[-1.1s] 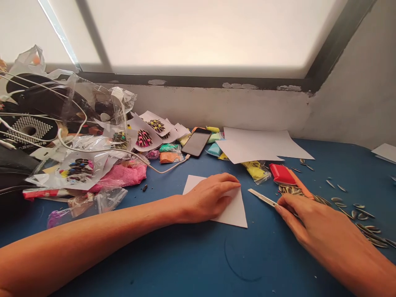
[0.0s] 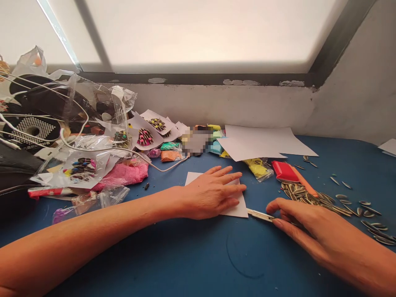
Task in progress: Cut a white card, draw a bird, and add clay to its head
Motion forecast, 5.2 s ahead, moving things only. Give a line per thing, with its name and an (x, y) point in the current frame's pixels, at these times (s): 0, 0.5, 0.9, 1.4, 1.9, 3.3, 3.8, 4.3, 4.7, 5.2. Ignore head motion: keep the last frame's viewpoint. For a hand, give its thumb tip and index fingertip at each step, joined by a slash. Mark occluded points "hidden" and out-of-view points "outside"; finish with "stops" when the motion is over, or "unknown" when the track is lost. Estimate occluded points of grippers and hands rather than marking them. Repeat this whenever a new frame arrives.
utility knife: (270, 219) (267, 214) (262, 213) (262, 215) (261, 216) (262, 214) (266, 217) (265, 221) (262, 221) (253, 221)
left hand: (236, 202)/(243, 190) (237, 201)/(245, 190) (234, 199)/(245, 193) (235, 198)/(245, 194) (229, 196)/(244, 193) (231, 199)/(246, 196) (236, 209)/(251, 202) stops
right hand: (270, 215)/(269, 224) (268, 211)/(262, 216) (268, 218)/(255, 214) (270, 220)/(260, 221) (266, 220)/(259, 223) (266, 218)/(256, 216) (270, 220)/(258, 216) (270, 226)/(262, 227) (267, 226)/(258, 226) (259, 226)/(252, 226)

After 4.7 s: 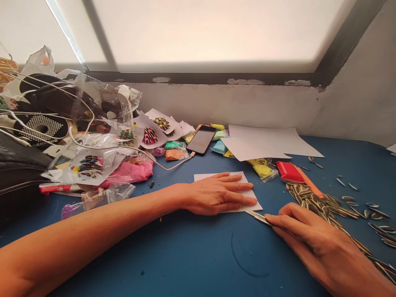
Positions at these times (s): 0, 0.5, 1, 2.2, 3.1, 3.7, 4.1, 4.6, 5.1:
utility knife: (267, 221) (258, 221) (254, 222) (258, 225) (265, 224) (262, 224) (260, 225) (256, 227) (251, 227)
white card, upper half of folded sheet: (226, 192) (226, 193) (227, 193) (233, 195) stops
left hand: (242, 209)/(256, 205) (241, 208)/(256, 204) (237, 204)/(255, 197) (239, 207)/(254, 198) (239, 223)/(253, 199) (240, 215)/(258, 204) (240, 215)/(258, 204) (240, 215)/(257, 204) (241, 214)/(255, 199)
right hand: (274, 226)/(263, 226) (265, 225)/(257, 225) (262, 226)/(253, 227) (265, 229)/(256, 229) (274, 228)/(261, 226) (271, 231)/(261, 230) (269, 231)/(259, 231) (266, 234)/(255, 234) (262, 233)/(252, 233)

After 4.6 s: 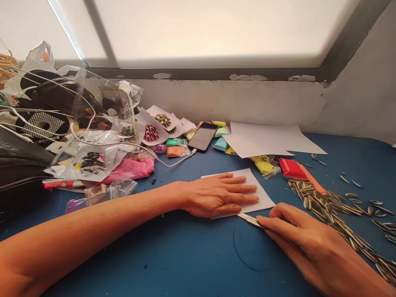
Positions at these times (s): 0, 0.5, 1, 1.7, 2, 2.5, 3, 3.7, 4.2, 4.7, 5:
utility knife: (259, 224) (254, 224) (246, 225) (240, 226) (237, 226) (235, 228) (274, 208) (312, 207) (299, 191) hidden hidden
white card, upper half of folded sheet: (236, 194) (236, 193) (235, 193) (236, 193) (236, 193) (236, 193) (236, 195) (239, 196) (238, 192) (236, 156) (248, 161)
left hand: (243, 212)/(259, 201) (243, 210)/(257, 195) (244, 210)/(255, 195) (245, 212)/(257, 195) (244, 212)/(256, 195) (244, 212)/(256, 196) (241, 208)/(250, 194) (236, 189)/(225, 178) (231, 184)/(227, 180) (240, 153)/(227, 147) (245, 147)/(237, 154)
right hand: (268, 230)/(258, 230) (265, 230)/(254, 229) (257, 230)/(249, 233) (250, 229)/(242, 234) (249, 232)/(238, 233) (244, 232)/(234, 232) (282, 216)/(271, 209) (318, 202)/(315, 208) (293, 203)/(285, 203) (273, 189)/(269, 189) (267, 193)/(266, 198)

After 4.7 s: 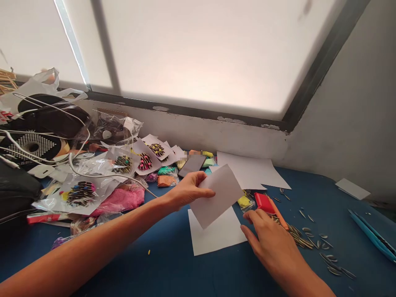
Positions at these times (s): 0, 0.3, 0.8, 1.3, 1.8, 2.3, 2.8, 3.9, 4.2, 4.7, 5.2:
white card, upper half of folded sheet: (216, 196) (224, 202) (219, 229) (217, 230) (218, 229) (218, 229) (218, 230) (216, 238) (215, 244) (226, 231) (239, 220)
white card, lower half of folded sheet: (217, 233) (217, 233) (218, 227) (219, 223) (219, 224) (219, 225) hidden (220, 209) (243, 241) (257, 235) (259, 211)
left hand: (218, 195)/(210, 186) (222, 192)/(217, 192) (214, 217)/(217, 211) (209, 218)/(210, 215) (209, 219)/(211, 213) (209, 219)/(211, 213) (210, 219)/(210, 210) (212, 231)/(210, 209) (210, 232)/(210, 217) (218, 211)/(217, 195) (224, 196)/(212, 198)
right hand: (245, 223)/(242, 222) (241, 226)/(240, 230) (246, 228)/(242, 233) (250, 232)/(243, 233) (249, 233)/(244, 238) (250, 235)/(245, 241) (250, 235)/(244, 237) (240, 216)/(234, 215) (231, 217)/(227, 210) (240, 214)/(243, 214) (252, 198)/(249, 199)

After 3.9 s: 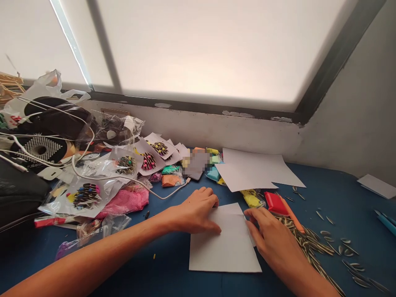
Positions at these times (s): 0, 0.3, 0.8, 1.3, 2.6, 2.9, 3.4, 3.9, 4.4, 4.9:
white card, upper half of folded sheet: (223, 243) (223, 249) (235, 236) (249, 225) (242, 249) (242, 248) (241, 207) (230, 251) (234, 246) (234, 250)
white card, lower half of folded sheet: (228, 211) (254, 247) (271, 245) (273, 217) (258, 201) (255, 178) (251, 184) (248, 181) stops
left hand: (219, 235)/(217, 212) (218, 237)/(217, 220) (226, 215)/(224, 197) (231, 199)/(219, 201) (223, 222)/(228, 222) (222, 221)/(229, 221) (225, 193)/(237, 197) (226, 236)/(233, 228) (244, 273)/(241, 225) (244, 265)/(242, 231)
right hand: (250, 219)/(242, 218) (240, 220)/(235, 211) (251, 220)/(253, 218) (264, 201)/(260, 201) (282, 193)/(280, 188) (278, 190)/(272, 178) (277, 200)/(264, 181) (269, 210)/(268, 210) (261, 236)/(242, 225) (254, 241)/(238, 230)

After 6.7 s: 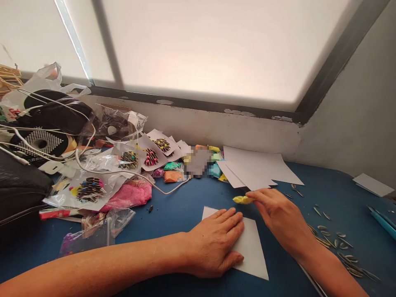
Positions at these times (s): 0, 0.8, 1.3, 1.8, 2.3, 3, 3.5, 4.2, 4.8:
white card, upper half of folded sheet: (236, 242) (236, 242) (230, 241) (247, 259) (245, 260) (238, 245) stops
small bag of yellow clay: (243, 200) (230, 198) (216, 189) (216, 194) stops
left hand: (243, 262)/(246, 226) (231, 192)/(230, 197) (213, 186)/(214, 177) (252, 270)/(256, 237) (259, 293)/(260, 247) (250, 232)/(242, 219) (250, 240)/(248, 221) (250, 241)/(248, 219) (245, 222)/(236, 217)
right hand: (257, 197)/(246, 196) (251, 214)/(246, 210) (229, 256)/(218, 227) (288, 217)/(287, 228) (276, 227)/(277, 236) (267, 207)/(260, 201) (253, 203)/(253, 191) (247, 204)/(248, 192) (278, 218)/(277, 226)

